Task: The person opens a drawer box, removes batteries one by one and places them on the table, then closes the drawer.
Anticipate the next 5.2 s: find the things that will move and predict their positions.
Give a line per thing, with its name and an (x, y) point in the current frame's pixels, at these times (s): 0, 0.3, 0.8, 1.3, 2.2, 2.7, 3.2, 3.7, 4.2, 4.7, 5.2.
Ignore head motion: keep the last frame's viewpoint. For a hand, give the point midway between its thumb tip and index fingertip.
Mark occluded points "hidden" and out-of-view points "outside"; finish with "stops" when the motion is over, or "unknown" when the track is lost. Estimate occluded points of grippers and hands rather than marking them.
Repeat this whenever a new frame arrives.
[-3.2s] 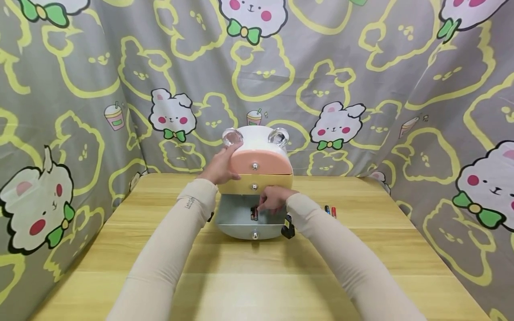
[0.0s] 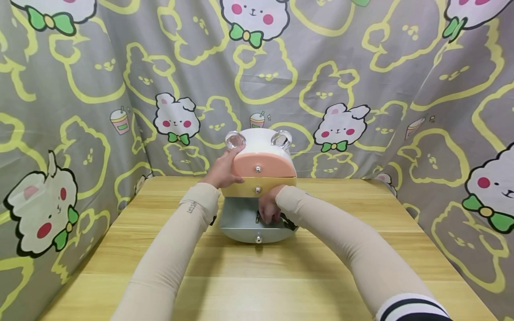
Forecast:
reddish-brown battery: (263, 218) hidden hidden hidden (276, 208) (284, 202) (292, 200) (299, 200) (303, 202) (309, 204) (316, 206)
right hand: (269, 226) (272, 223) (271, 217) (276, 219) (280, 213) (288, 211) (290, 209) (298, 209) (303, 210) (309, 214) (314, 212)

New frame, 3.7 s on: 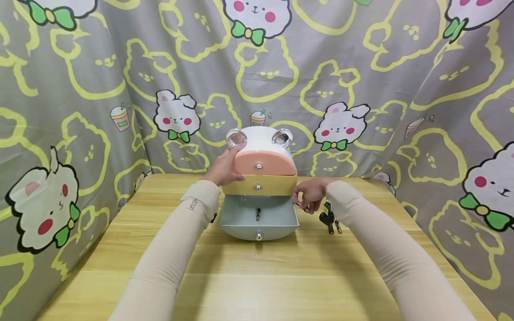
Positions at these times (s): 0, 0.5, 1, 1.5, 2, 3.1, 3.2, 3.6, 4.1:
reddish-brown battery: (300, 198) (303, 200) (309, 203) (316, 204) (320, 205) stops
right hand: (299, 207) (303, 208) (309, 212) (314, 210) (320, 211) (319, 214) stops

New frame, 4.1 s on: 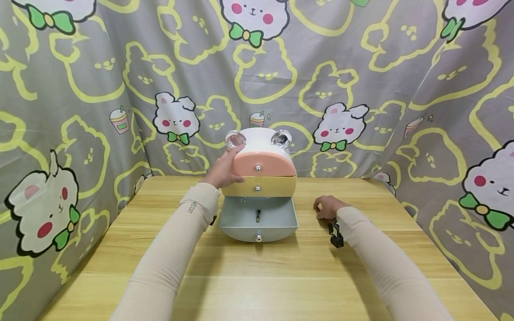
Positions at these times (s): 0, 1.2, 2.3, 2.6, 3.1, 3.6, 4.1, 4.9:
right hand: (318, 216) (313, 208) (268, 211) (264, 214) (258, 216) (259, 221) (262, 226) (264, 227)

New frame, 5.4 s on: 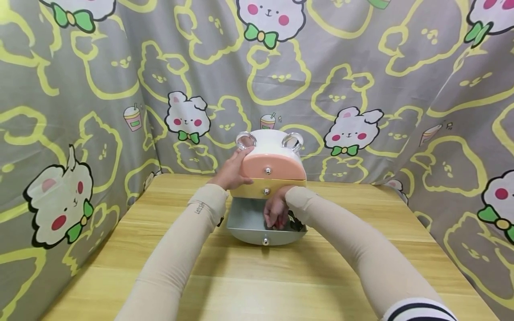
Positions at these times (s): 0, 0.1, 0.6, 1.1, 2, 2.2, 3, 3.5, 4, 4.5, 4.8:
black and gold battery: hidden hidden (272, 212) (277, 209) (293, 206) (299, 206) (318, 204) (326, 203) (331, 205) (335, 207) (336, 209)
right hand: (271, 227) (271, 226) (275, 220) (280, 217) (295, 213) (299, 211) (318, 211) (324, 211) (328, 211) (333, 213) (334, 215)

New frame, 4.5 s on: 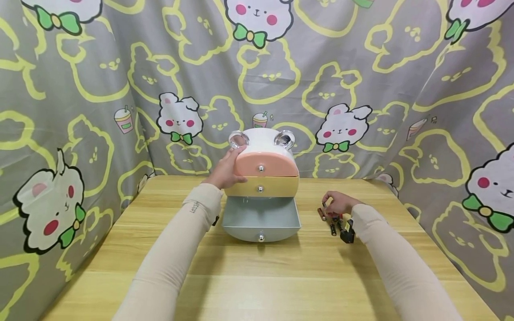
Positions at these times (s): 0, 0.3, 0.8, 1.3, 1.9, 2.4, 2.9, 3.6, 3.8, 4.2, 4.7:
right hand: (326, 208) (327, 211) (328, 212) (327, 213) (326, 212) (322, 209) (313, 216) (282, 244) (269, 245) (260, 239) (259, 234)

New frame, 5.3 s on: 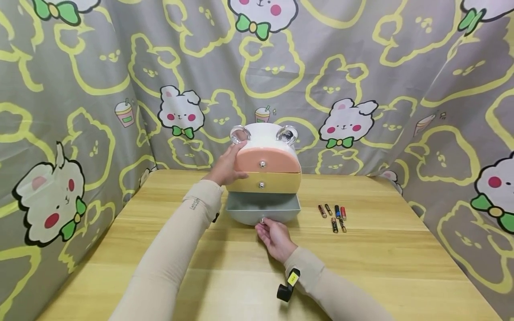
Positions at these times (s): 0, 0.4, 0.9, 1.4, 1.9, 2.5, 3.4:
gray-green drawer with silver knob: (263, 213) (262, 207) (262, 203) (262, 200) stops
right hand: (262, 221) (260, 215) (259, 210) (260, 205) stops

